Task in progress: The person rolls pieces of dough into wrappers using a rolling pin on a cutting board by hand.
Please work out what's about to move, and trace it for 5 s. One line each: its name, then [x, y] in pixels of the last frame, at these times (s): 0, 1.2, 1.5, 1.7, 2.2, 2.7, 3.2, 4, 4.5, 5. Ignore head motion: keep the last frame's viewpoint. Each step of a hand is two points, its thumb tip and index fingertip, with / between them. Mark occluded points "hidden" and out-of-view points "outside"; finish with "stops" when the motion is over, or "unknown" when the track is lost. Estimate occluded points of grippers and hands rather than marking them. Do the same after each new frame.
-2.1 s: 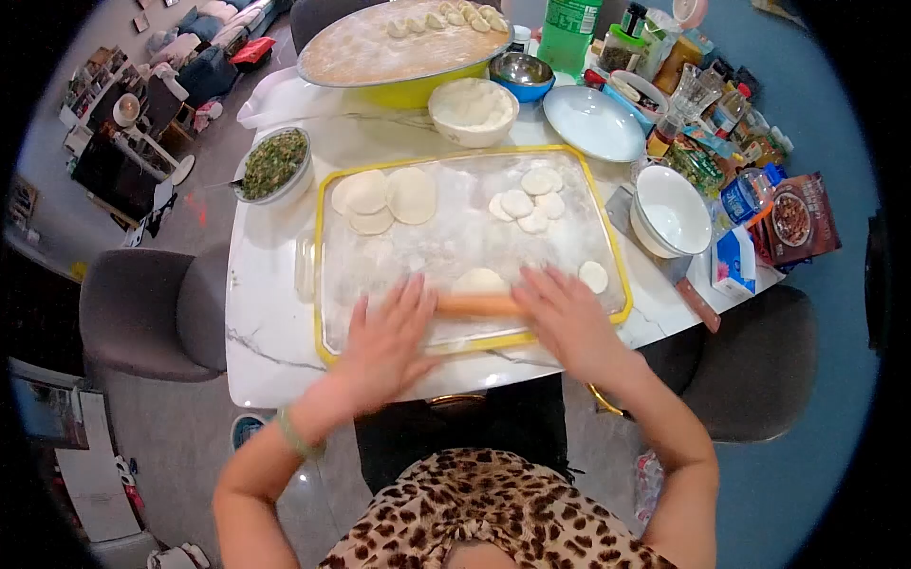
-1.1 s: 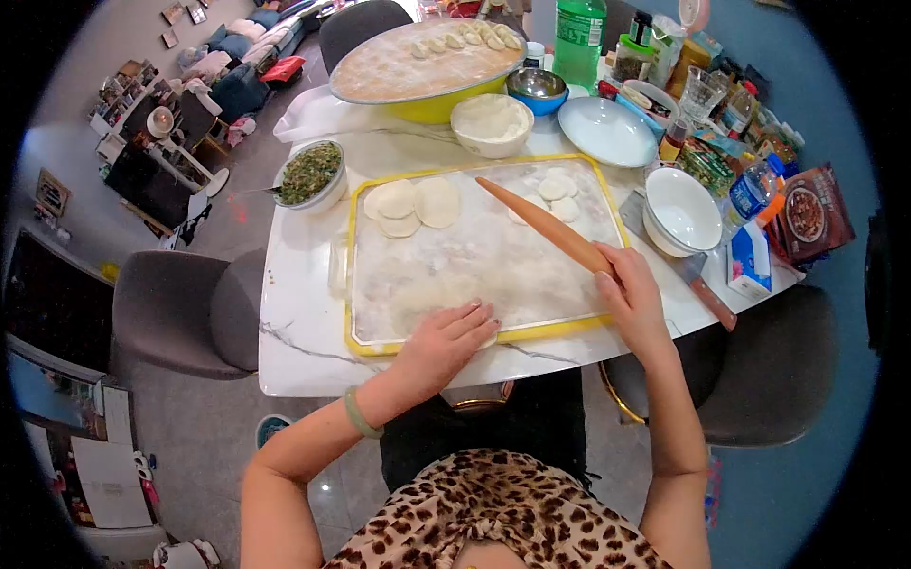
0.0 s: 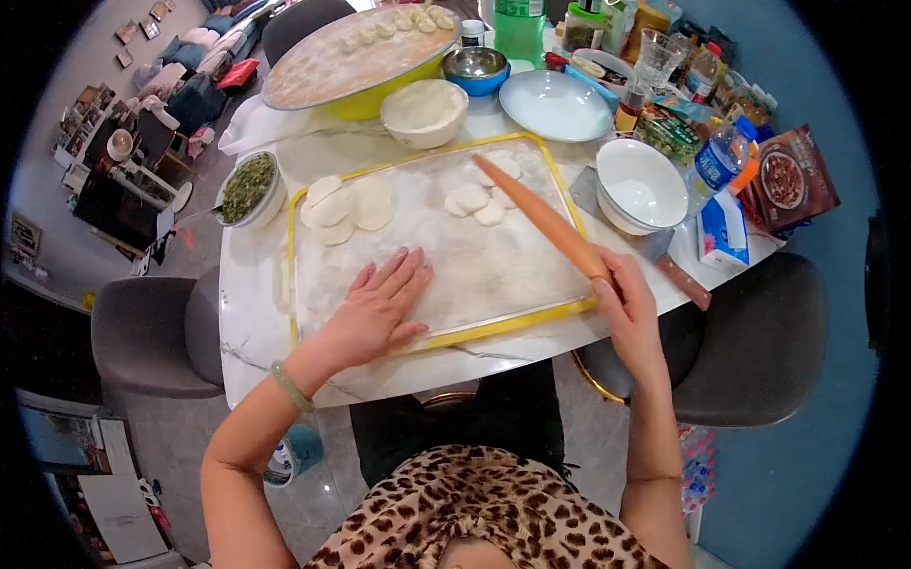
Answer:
tapered wooden rolling pin: [548, 223] [438, 262] [429, 271] [420, 294] [406, 282] [418, 286] [425, 317] [421, 319] [410, 285] [476, 218]
left hand: [410, 306]/[412, 246] [386, 308]/[393, 268] [354, 296]/[348, 249] [382, 335]/[358, 273] [380, 320]/[352, 258] [382, 325]/[357, 259] [387, 378]/[368, 311] [379, 349]/[359, 283] [371, 305]/[350, 246] [429, 323]/[431, 259]
right hand: [588, 262]/[587, 231] [483, 264]/[468, 234] [479, 261]/[461, 234] [464, 267]/[440, 246] [452, 261]/[417, 236] [463, 258]/[435, 232] [470, 290]/[441, 262] [475, 303]/[448, 273] [462, 268]/[433, 242] [507, 235]/[501, 206]

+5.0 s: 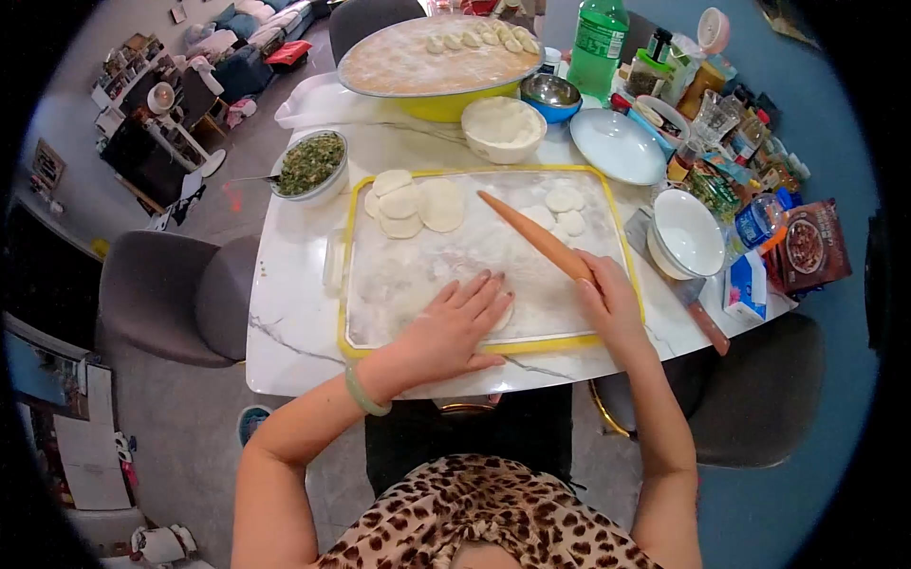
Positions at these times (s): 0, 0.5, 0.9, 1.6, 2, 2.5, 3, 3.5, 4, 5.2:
tapered wooden rolling pin: [544, 242] [564, 233] [619, 211] [610, 215] [617, 208] [620, 209] [624, 221] [630, 211] [621, 211] [618, 211]
round white dough piece: [494, 312] [398, 210] [414, 197] stops
round white dough piece: [562, 199] [562, 199] [562, 199] [562, 199] [562, 199] [562, 199] [562, 199] [562, 199] [562, 199] [489, 257]
left hand: [484, 335]/[497, 274] [392, 205]/[395, 176] [548, 222]/[558, 180] [418, 298]/[436, 254] [479, 262]/[483, 208] [564, 269]/[554, 216] [553, 268]/[567, 215] [550, 284]/[552, 226] [501, 315]/[482, 254] [485, 238]/[476, 228]
right hand: [570, 263]/[568, 235] [587, 262]/[587, 234] [622, 254]/[621, 227] [619, 259]/[618, 230] [618, 251]/[615, 227] [621, 252]/[618, 226] [621, 265]/[619, 240] [623, 251]/[614, 234] [622, 244]/[610, 223] [620, 254]/[610, 230]

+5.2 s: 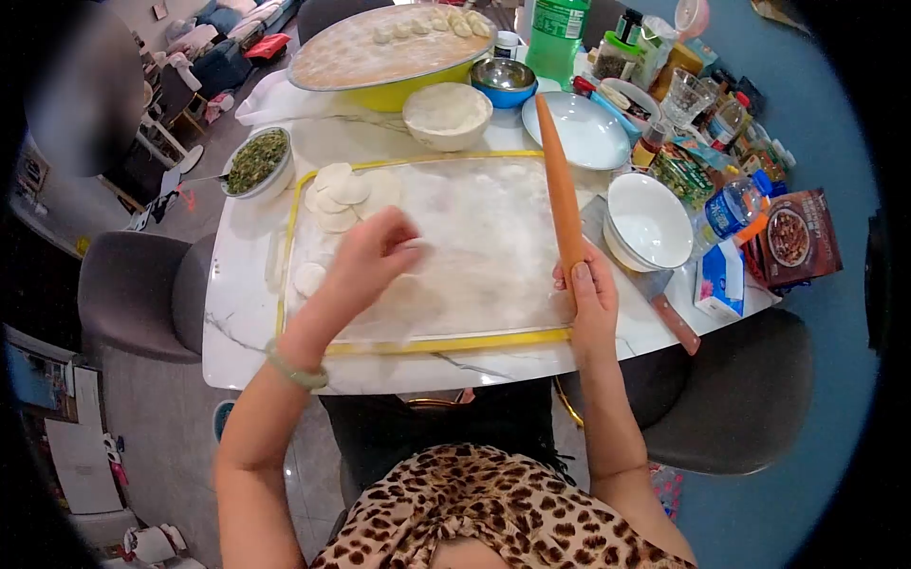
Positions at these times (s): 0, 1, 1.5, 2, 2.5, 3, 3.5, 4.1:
tapered wooden rolling pin: [562, 196] [493, 232] [498, 257] [496, 279] [486, 243] [491, 243] [495, 265] [494, 249]
round white dough piece: [413, 249] [504, 256] [504, 256] [504, 256] [504, 256] [507, 243] stops
left hand: [407, 229]/[399, 219] [453, 250]/[441, 186] [457, 302]/[445, 231] [451, 344]/[448, 269] unknown
right hand: [563, 243]/[555, 217] [533, 227]/[516, 195] [534, 243]/[515, 216] [538, 267]/[522, 238] [522, 227]/[503, 198] [531, 232]/[515, 202] [545, 253]/[525, 222] [528, 239]/[515, 211]

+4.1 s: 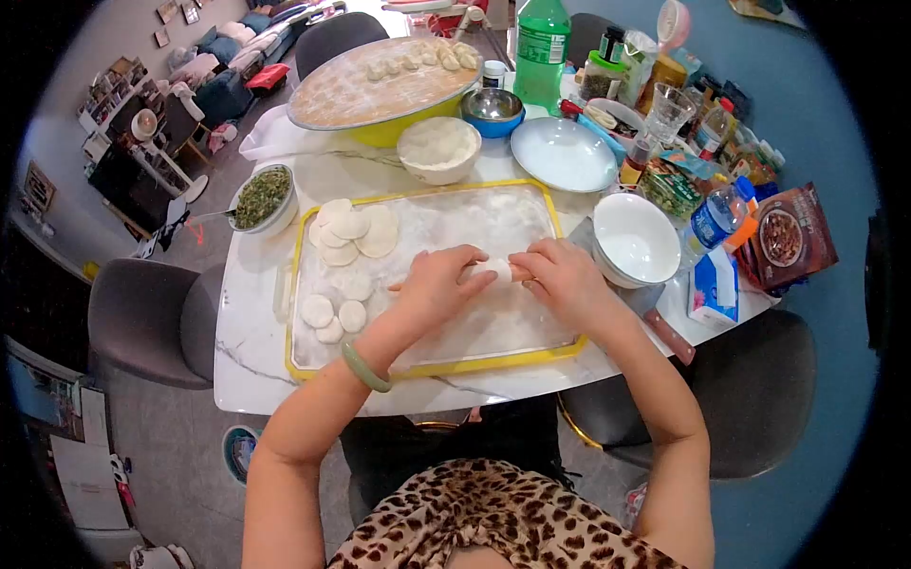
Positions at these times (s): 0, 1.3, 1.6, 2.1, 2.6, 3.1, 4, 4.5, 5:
tapered wooden rolling pin: [487, 275] [496, 261] [504, 260] [502, 262] [504, 258] [503, 256] [515, 241] [506, 265] [461, 303]
round white dough piece: [492, 272] [473, 330] [472, 331] [474, 330] [455, 293] [372, 236] stops
round white dough piece: [356, 284] [356, 284] [356, 284] [356, 284] [356, 284] [359, 284] [466, 324] stops
left hand: [474, 262]/[466, 235] [448, 285]/[445, 278] [447, 288]/[441, 283] [444, 288]/[441, 282] [438, 266]/[440, 255] [349, 285]/[344, 259] [478, 314]/[485, 266] [447, 354]/[471, 308] [423, 330]/[397, 269]
right hand: [518, 263]/[505, 238] [541, 270]/[534, 245] [546, 274]/[539, 247] [542, 278]/[537, 252] [540, 276]/[537, 250] [539, 275]/[535, 248] [548, 263]/[546, 237] [553, 275]/[545, 246] [503, 285]/[482, 259]

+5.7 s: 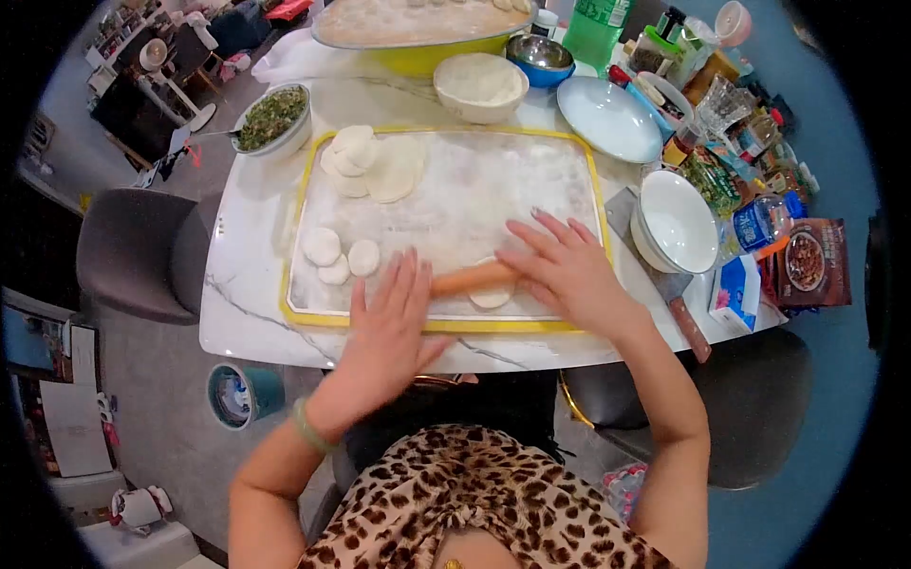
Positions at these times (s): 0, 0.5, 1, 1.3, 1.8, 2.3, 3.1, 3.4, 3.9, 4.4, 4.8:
tapered wooden rolling pin: [471, 279] [479, 268] [485, 306] [486, 276] [484, 306] [518, 212] [577, 206] [566, 224] [573, 217] [502, 209] [479, 228]
round white dough piece: [490, 292] [490, 292] [490, 292] [490, 292] [490, 292] [490, 292] [339, 146] [333, 168] stops
round white dough piece: [363, 257] [363, 257] [363, 257] [363, 257] [363, 257] [363, 257] [363, 257] [363, 257] [429, 235] [466, 229] [494, 225]
left hand: [435, 322]/[414, 242] [437, 310]/[414, 229] [430, 371]/[420, 295] [431, 321]/[412, 242] [423, 362]/[412, 282] [482, 309]/[477, 230] [330, 131]/[323, 96] [330, 229]/[330, 193] [410, 234]/[425, 207] [417, 204]/[429, 160] [436, 263]/[420, 193]
right hand: [519, 266]/[492, 230] [521, 251]/[499, 218] [539, 286]/[518, 256] [531, 256]/[511, 224] [546, 278]/[522, 246] [548, 224]/[541, 191] [602, 239]/[599, 203] [592, 252]/[589, 219] [597, 247]/[597, 215] [539, 211]/[531, 178] [526, 217]/[503, 184]

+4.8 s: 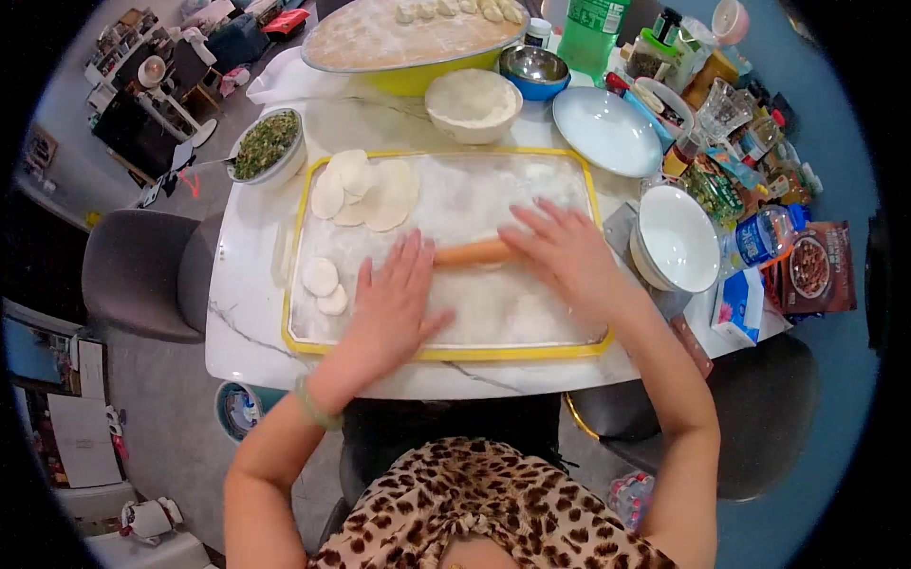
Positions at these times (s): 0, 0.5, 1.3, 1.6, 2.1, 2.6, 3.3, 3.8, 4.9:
tapered wooden rolling pin: [474, 253] [471, 228] [476, 238] [467, 227] [471, 239] [470, 261] [541, 198] [534, 229] [549, 230]
round white dough piece: [490, 255] [490, 255] [490, 255] [490, 255] [490, 255] [490, 255] [475, 302] [465, 334] [344, 198]
left hand: [432, 289]/[414, 220] [432, 245]/[404, 181] [431, 269]/[408, 196] [426, 246]/[398, 183] [419, 262]/[395, 193] [412, 293]/[392, 224] [493, 262]/[501, 212] [439, 339]/[457, 308] [307, 259]/[305, 241]
right hand: [521, 241]/[497, 208] [510, 212]/[493, 177] [515, 211]/[497, 185] [506, 204]/[487, 176] [520, 215]/[503, 184] [531, 239]/[510, 208] [567, 209]/[561, 183] [562, 252]/[558, 221] [575, 259]/[569, 228]

